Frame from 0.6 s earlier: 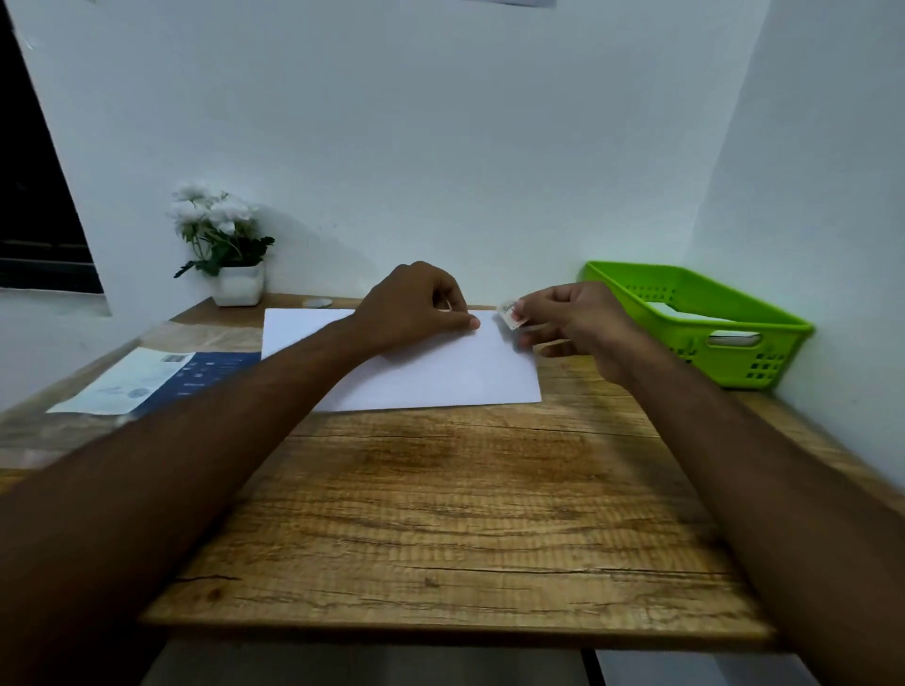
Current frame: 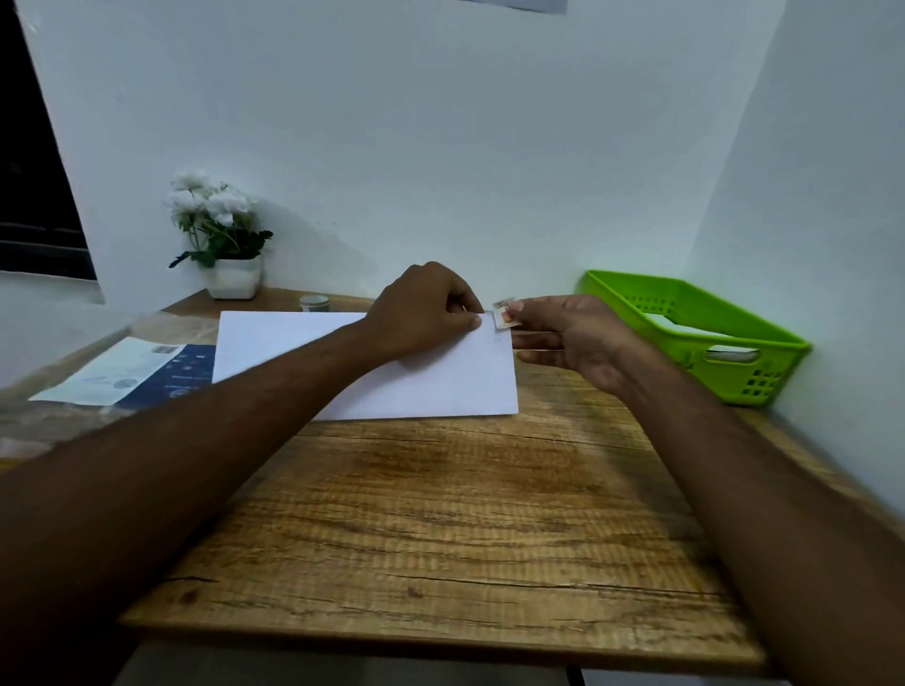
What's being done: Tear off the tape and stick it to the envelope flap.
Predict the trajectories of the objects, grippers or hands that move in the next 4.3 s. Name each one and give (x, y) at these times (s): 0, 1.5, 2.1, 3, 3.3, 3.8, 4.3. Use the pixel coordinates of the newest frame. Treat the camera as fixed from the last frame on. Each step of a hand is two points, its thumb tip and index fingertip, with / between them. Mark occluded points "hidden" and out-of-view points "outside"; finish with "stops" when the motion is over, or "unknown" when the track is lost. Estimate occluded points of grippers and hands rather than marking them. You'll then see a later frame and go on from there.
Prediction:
small orange and white postage stamp: (506, 315) (491, 317) (488, 319) (488, 317) (478, 320) (482, 314) (494, 316)
left hand: (476, 314)/(481, 313) (491, 299)/(480, 305) (481, 298)/(478, 300) (480, 295)/(475, 298) (486, 294)/(467, 305) (462, 295)/(467, 292) (465, 302)/(469, 297)
right hand: (509, 310)/(503, 314) (486, 308)/(496, 316) (485, 310)/(495, 315) (485, 314)/(501, 304) (475, 325)/(477, 312) (498, 326)/(480, 308) (489, 336)/(489, 317)

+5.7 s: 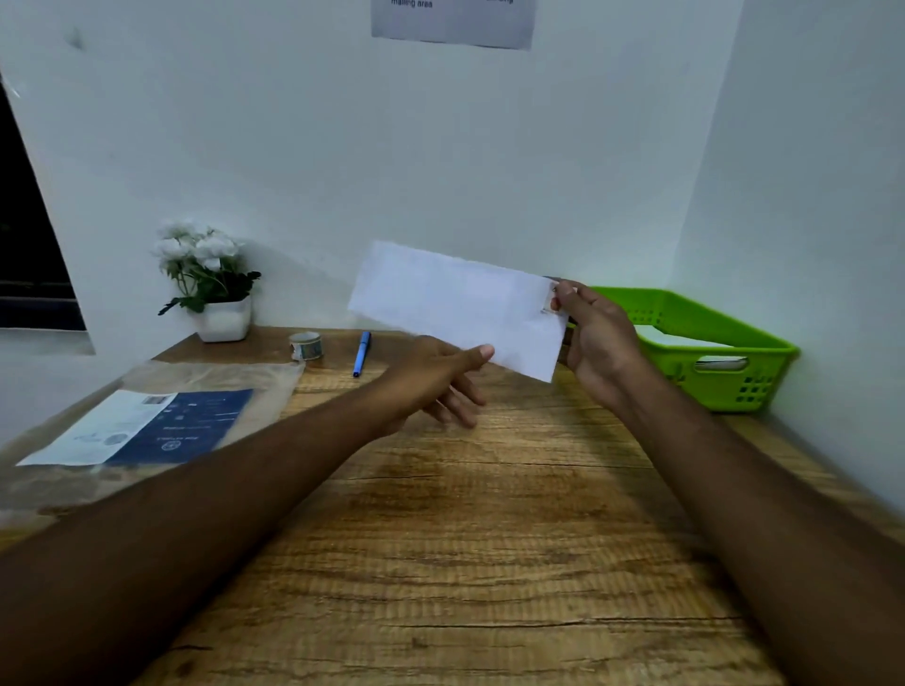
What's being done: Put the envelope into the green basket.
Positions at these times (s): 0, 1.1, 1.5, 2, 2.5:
white envelope: (458, 308) (543, 316) (657, 304) (714, 337) (693, 332)
small orange and white postage stamp: (552, 301) (602, 380) hidden hidden hidden
left hand: (491, 346)/(485, 370) (516, 343)/(523, 333) (652, 327)/(632, 328) (723, 358)/(679, 354) (683, 339)/(677, 353)
right hand: (555, 287)/(542, 289) (596, 360)/(600, 333) (721, 323)/(727, 309) (765, 324)/(761, 339) (743, 331)/(737, 347)

